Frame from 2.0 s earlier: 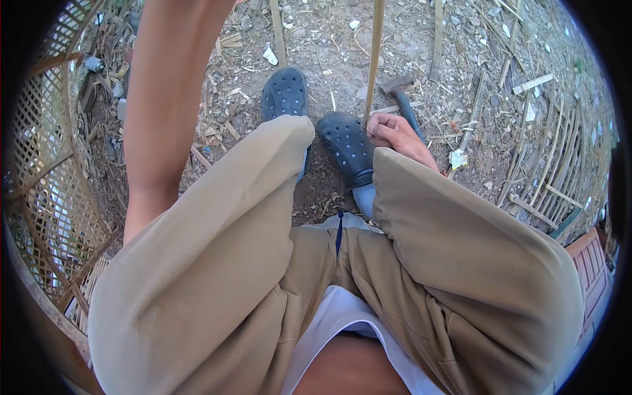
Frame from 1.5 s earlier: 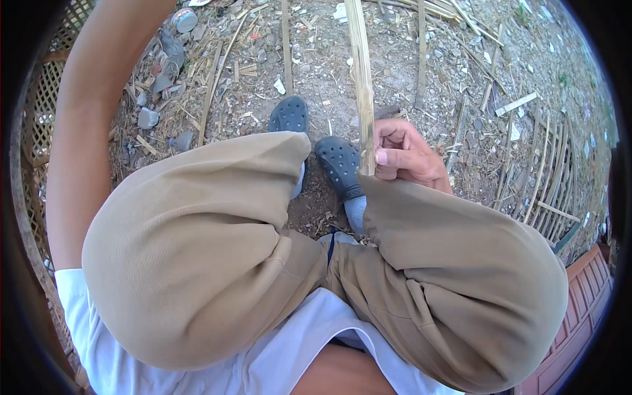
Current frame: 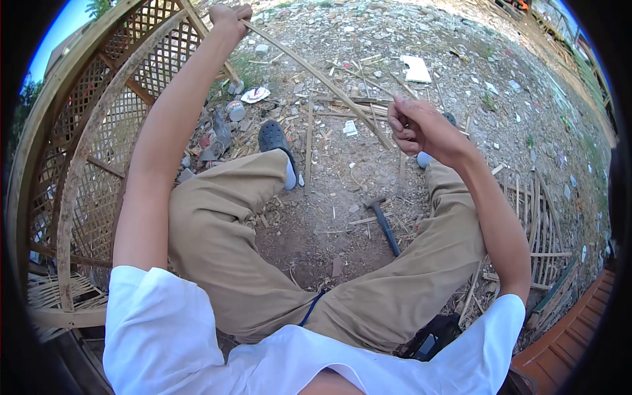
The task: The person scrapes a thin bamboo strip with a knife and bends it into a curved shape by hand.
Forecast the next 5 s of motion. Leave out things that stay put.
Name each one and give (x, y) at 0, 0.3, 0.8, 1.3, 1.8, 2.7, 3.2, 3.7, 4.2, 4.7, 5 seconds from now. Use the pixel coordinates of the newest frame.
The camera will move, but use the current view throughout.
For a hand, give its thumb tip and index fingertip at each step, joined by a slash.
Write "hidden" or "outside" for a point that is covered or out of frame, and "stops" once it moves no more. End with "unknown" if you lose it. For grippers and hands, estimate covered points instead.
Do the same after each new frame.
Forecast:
thin tan bamboo strip: (308, 68) (328, 72) (337, 100) (347, 111) (389, 133) (383, 119) (376, 118) (378, 126) (377, 125) (362, 129) (371, 119)
left hand: (220, 3)/(220, 13) (257, 12)/(258, 18) (283, 62)/(283, 64) (308, 94)/(303, 100) (396, 146)/(387, 145) (391, 115)/(371, 118) (379, 115)/(369, 113) (378, 125)/(372, 121) (376, 140)/(368, 135) (385, 123)/(370, 124) (393, 90)/(397, 104)
right hand: (395, 95)/(403, 127) (379, 112)/(395, 131) (382, 122)/(398, 137) (387, 113)/(400, 126) (396, 123)/(401, 133) (392, 121)/(400, 127) (383, 122)/(384, 127) (388, 137)/(387, 136) (390, 129)/(385, 119) (384, 101)/(386, 110) (404, 83)/(399, 92)

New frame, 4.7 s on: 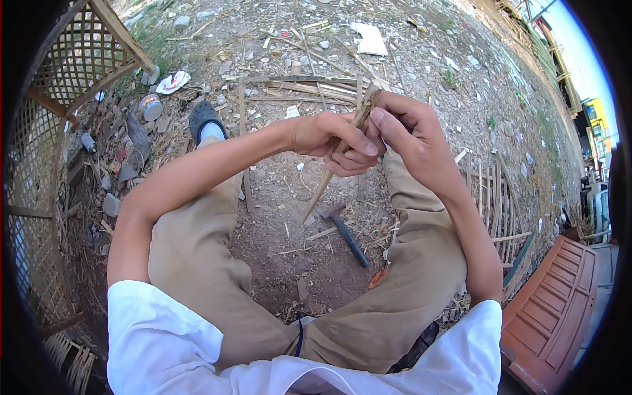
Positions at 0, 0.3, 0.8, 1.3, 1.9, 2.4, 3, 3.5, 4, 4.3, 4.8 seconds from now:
thin tan bamboo strip: (336, 163) (345, 139) (339, 144) (333, 141) (339, 134) (323, 145) (322, 179) (326, 172) (344, 173) (342, 179) (351, 174)
left hand: (374, 155)/(346, 151) (385, 97)/(380, 111) (382, 91)/(373, 116) (387, 107)/(363, 128) (380, 124)/(352, 141) (382, 129)/(357, 138) (389, 123)/(369, 140) (377, 106)/(364, 132) (391, 131)/(375, 148) (393, 155)/(377, 158) (394, 114)/(369, 133)
right hand: (374, 119)/(373, 131) (403, 88)/(394, 101) (410, 84)/(403, 103) (403, 101)/(409, 125) (393, 133)/(392, 137) (398, 125)/(406, 110) (411, 113)/(418, 108) (391, 108)/(400, 105) (389, 124)/(390, 128) (384, 128)/(384, 126) (390, 100)/(400, 113)

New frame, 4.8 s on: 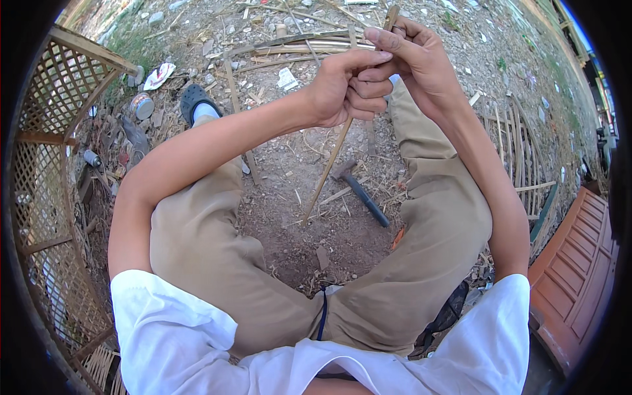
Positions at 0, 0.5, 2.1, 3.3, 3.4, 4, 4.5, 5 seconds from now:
thin tan bamboo strip: (347, 126) (347, 133) (326, 115) (361, 25) (361, 25) (361, 25) (361, 25) (348, 17)
left hand: (384, 50)/(358, 77) (377, 21)/(364, 55) (385, 54)/(369, 82) (276, 121)/(272, 119) (277, 112)/(263, 113) (265, 136)/(252, 133) (279, 166)/(261, 163) (284, 133)/(260, 140)
right hand: (374, 35)/(391, 48) (379, 13)/(393, 23) (397, 43)/(392, 41) (438, 124)/(448, 143) (450, 136)/(458, 152) (413, 204)/(412, 199) (402, 39)/(400, 40) (391, 46)/(388, 39)

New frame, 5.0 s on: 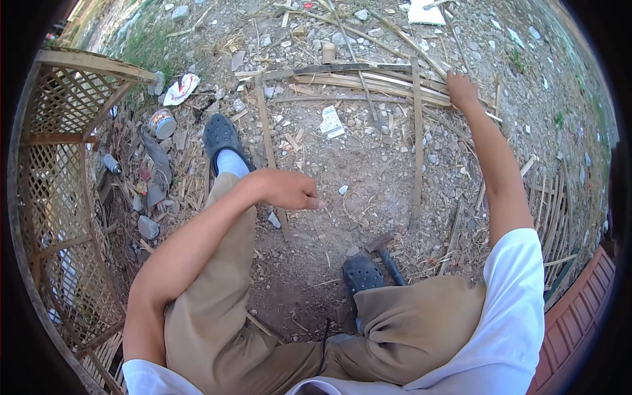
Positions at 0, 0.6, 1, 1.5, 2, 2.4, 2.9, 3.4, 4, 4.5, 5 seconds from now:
thin tan bamboo strip: (412, 43) (430, 52) (443, 67) stops
bamboo strip with one pale and one grey side: (344, 98) (344, 98) (344, 98) (339, 97) (342, 109) (344, 105) (391, 71) (448, 197) (410, 198) (375, 167) (351, 141)
left hand: (324, 206)/(295, 205) (339, 208)/(311, 202) (336, 215)/(308, 208) (337, 220)/(314, 213) (339, 220)/(315, 215) (337, 221)/(315, 215) (335, 216)/(310, 207) (352, 173)/(342, 169) (388, 124)/(392, 122) (323, 121)/(324, 127) (278, 113)/(284, 118)
right hand: (455, 86)/(452, 76) (466, 80)/(465, 71) (394, 71)/(386, 68) (391, 88)/(383, 83) (358, 108)/(349, 99) (365, 108)/(358, 99) (368, 19)/(378, 33) (457, 102)/(440, 101) (406, 187)/(403, 189) (377, 177)/(380, 167) (362, 159)/(364, 148)

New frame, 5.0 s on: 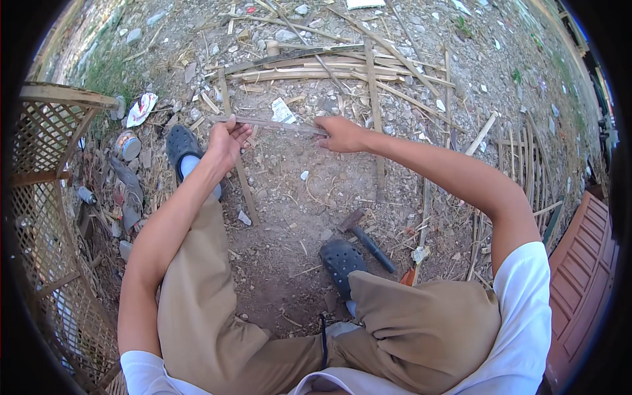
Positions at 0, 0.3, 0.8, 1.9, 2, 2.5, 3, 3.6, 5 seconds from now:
bamboo strip with one pale and one grey side: (304, 129) (296, 120) (300, 124) (293, 148) (296, 147) (294, 148) (287, 143) (275, 144) (217, 125)
thin brownish bamboo strip: hidden hidden hidden hidden hidden (318, 74) (317, 77) (317, 82) (312, 89)
left hand: (232, 116)/(238, 120) (225, 116)/(232, 119) (246, 118)/(253, 124) (248, 119)/(258, 128) (250, 118)/(260, 128) (252, 117)/(260, 127) (252, 114)/(261, 126) (249, 111)/(256, 119) (222, 84)/(224, 89)
right hand: (318, 144)/(319, 134) (309, 128)/(306, 121) (315, 131)/(312, 125) (375, 85)/(370, 77) (395, 78)/(387, 67) (396, 86)/(393, 72) (396, 93)/(395, 80) (388, 99)/(396, 93) (410, 119)/(417, 114)

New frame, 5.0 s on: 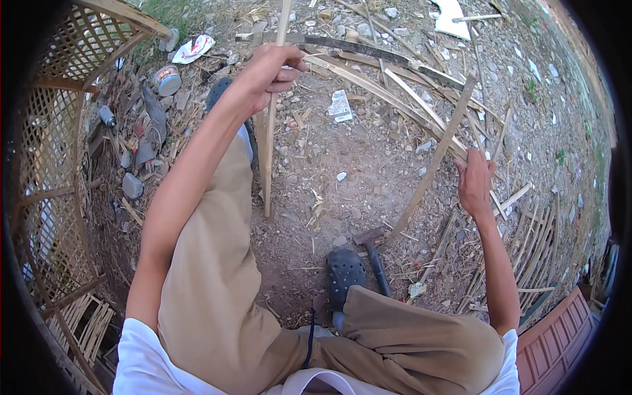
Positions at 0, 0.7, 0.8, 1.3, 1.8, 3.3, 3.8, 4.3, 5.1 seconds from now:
bamboo strip with one pale and one grey side: (274, 94) (327, 70) (323, 69) (306, 75) (307, 83) (314, 87) (311, 89) (322, 82) (308, 92)
U-shaped bamboo slat frame: (370, 50) (365, 42) (363, 40) (365, 35) (367, 38) (379, 46) (385, 48) (400, 56) (397, 117)
thin brownish bamboo strip: (390, 99) (383, 104) (384, 104) (429, 78) (435, 79) (435, 83) (514, 111) (512, 148) (507, 307)
left hand: (296, 54)/(297, 60) (293, 32)/(312, 25) (290, 30)/(309, 19) (262, 27)/(285, 10) (259, 29)/(282, 8) (264, 25)/(290, 7) (259, 26)/(284, 9) (277, 18)/(303, 6) outside
right hand: (459, 161)/(467, 159) (458, 162)/(466, 158) (458, 162)/(466, 159) (481, 133)/(487, 130) (473, 114)/(474, 100) (474, 124)/(470, 114) (513, 87)/(515, 89) (510, 100)/(502, 98) (509, 226)/(502, 219)

